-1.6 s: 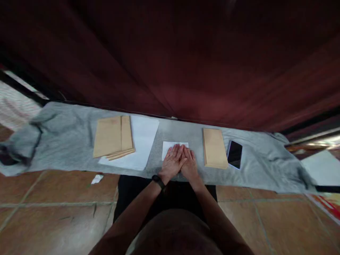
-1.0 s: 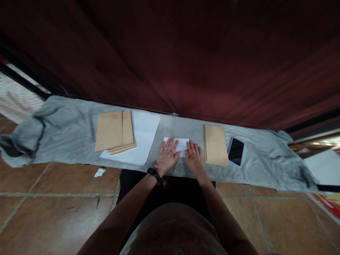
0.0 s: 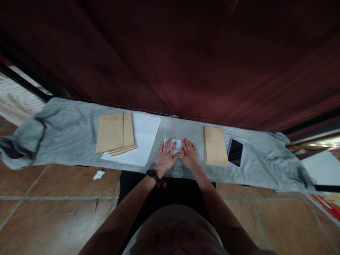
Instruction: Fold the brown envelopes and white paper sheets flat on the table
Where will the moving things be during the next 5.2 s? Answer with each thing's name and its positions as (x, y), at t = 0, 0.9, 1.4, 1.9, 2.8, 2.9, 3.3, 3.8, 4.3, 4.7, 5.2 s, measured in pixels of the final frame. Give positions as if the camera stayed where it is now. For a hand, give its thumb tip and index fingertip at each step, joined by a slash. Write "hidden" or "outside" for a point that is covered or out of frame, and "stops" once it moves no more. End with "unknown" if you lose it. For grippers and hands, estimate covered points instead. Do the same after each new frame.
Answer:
folded white paper: (176, 148) (177, 148) (180, 149) (191, 147) (184, 151) stops
brown envelope: (110, 132) (110, 132) (110, 132) (110, 132) (110, 132) (110, 132) (110, 132) (110, 132) (111, 133) (151, 148) (155, 155)
left hand: (177, 154)/(175, 143) (169, 152)/(166, 143) (173, 149)/(167, 139) (178, 152)/(170, 144) (172, 153)/(174, 153) (172, 153)/(174, 152) (149, 144)/(150, 142) (108, 142)/(100, 141) (113, 146)/(106, 151) (158, 162)/(152, 165) (170, 170)/(167, 174)
right hand: (181, 150)/(183, 141) (185, 151)/(189, 142) (179, 160)/(179, 147) (193, 150)/(191, 147) (185, 156)/(185, 147) (180, 158)/(178, 148) (176, 160)/(179, 148) (176, 160)/(180, 149) (178, 158)/(180, 149) (172, 156)/(169, 155) unknown

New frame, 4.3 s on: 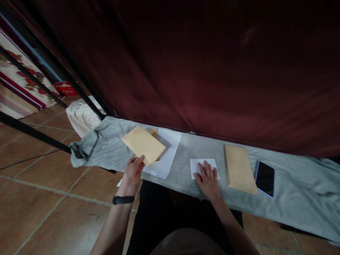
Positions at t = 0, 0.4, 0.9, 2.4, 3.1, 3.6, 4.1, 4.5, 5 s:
brown envelope: (143, 145) (174, 160) (177, 168) (185, 172) (185, 172) (184, 173) (182, 173) (172, 172) (172, 172)
left hand: (144, 156)/(138, 159) (181, 174)/(174, 177) (190, 185)/(187, 189) (195, 189)/(203, 167) (194, 193)/(202, 169) (192, 192)/(201, 168) (191, 186)/(198, 164) (181, 179)/(181, 158) (181, 179)/(181, 159)
right hand: (197, 175)/(199, 165) (193, 171)/(189, 170) unknown

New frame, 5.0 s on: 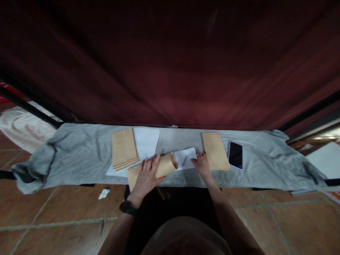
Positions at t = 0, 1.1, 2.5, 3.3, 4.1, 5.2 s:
folded white paper: (184, 159) (182, 167) hidden hidden hidden hidden
brown envelope: (152, 171) (153, 172) (162, 170) (177, 150) stops
left hand: (162, 175)/(159, 156) (165, 180)/(163, 158) (174, 181)/(174, 158) (173, 162)/(173, 160) (178, 161)/(174, 157) (185, 148)/(185, 140)
right hand: (192, 160)/(194, 158) (191, 168)/(192, 171) (184, 168)/(183, 167) (188, 164)/(188, 164) (193, 164)/(193, 160) (187, 169)/(182, 163)

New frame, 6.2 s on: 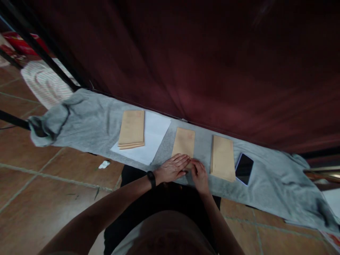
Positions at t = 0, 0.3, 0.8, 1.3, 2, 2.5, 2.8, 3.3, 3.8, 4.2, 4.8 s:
left hand: (186, 173)/(191, 162) (182, 175)/(185, 167) (181, 173)/(186, 168) (181, 172)/(185, 169) (181, 171)/(185, 168) (179, 170)/(182, 166) (179, 168)/(181, 165) (186, 172)/(186, 157) (175, 167)/(177, 160) (175, 165)/(177, 161) (174, 170)/(180, 167)
right hand: (193, 166)/(189, 162) (182, 161)/(178, 153) (180, 142)/(180, 134) (178, 157)/(174, 150) (180, 151)/(176, 143) (186, 172)/(184, 162) (188, 172)/(184, 165) (188, 172)/(184, 166) (189, 170)/(185, 166) stops

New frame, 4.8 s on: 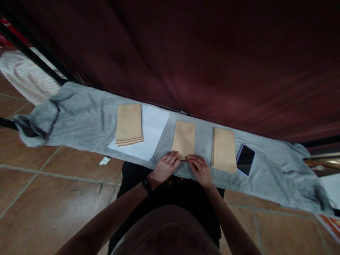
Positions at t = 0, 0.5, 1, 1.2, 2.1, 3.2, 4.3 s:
left hand: (175, 164)/(180, 161) (177, 165)/(181, 162) (176, 162)/(182, 158) (177, 162)/(181, 158) (176, 169)/(181, 158) (196, 149)/(195, 139) (191, 141)/(194, 134)
right hand: (190, 164)/(186, 162) (190, 164)/(188, 162) (190, 161)/(188, 160) (189, 161)/(188, 160) (177, 169)/(179, 158) (187, 169)/(187, 160) (188, 170)/(187, 159)

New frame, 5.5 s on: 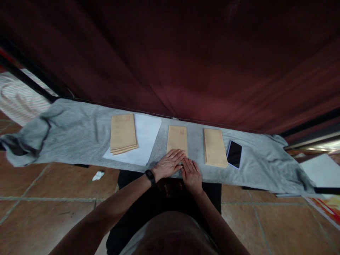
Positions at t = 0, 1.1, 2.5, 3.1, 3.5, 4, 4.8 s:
left hand: (182, 167)/(185, 156) (173, 172)/(174, 157) (179, 163)/(181, 172) (183, 137)/(184, 130) (185, 144)/(188, 138) (185, 159)/(189, 152) (175, 173)/(181, 166)
right hand: (183, 169)/(182, 160) (185, 166)/(185, 157) (180, 171)/(178, 160) (181, 175)/(178, 167) (181, 174)/(178, 168) (182, 171)/(178, 169) (187, 164)/(184, 158)

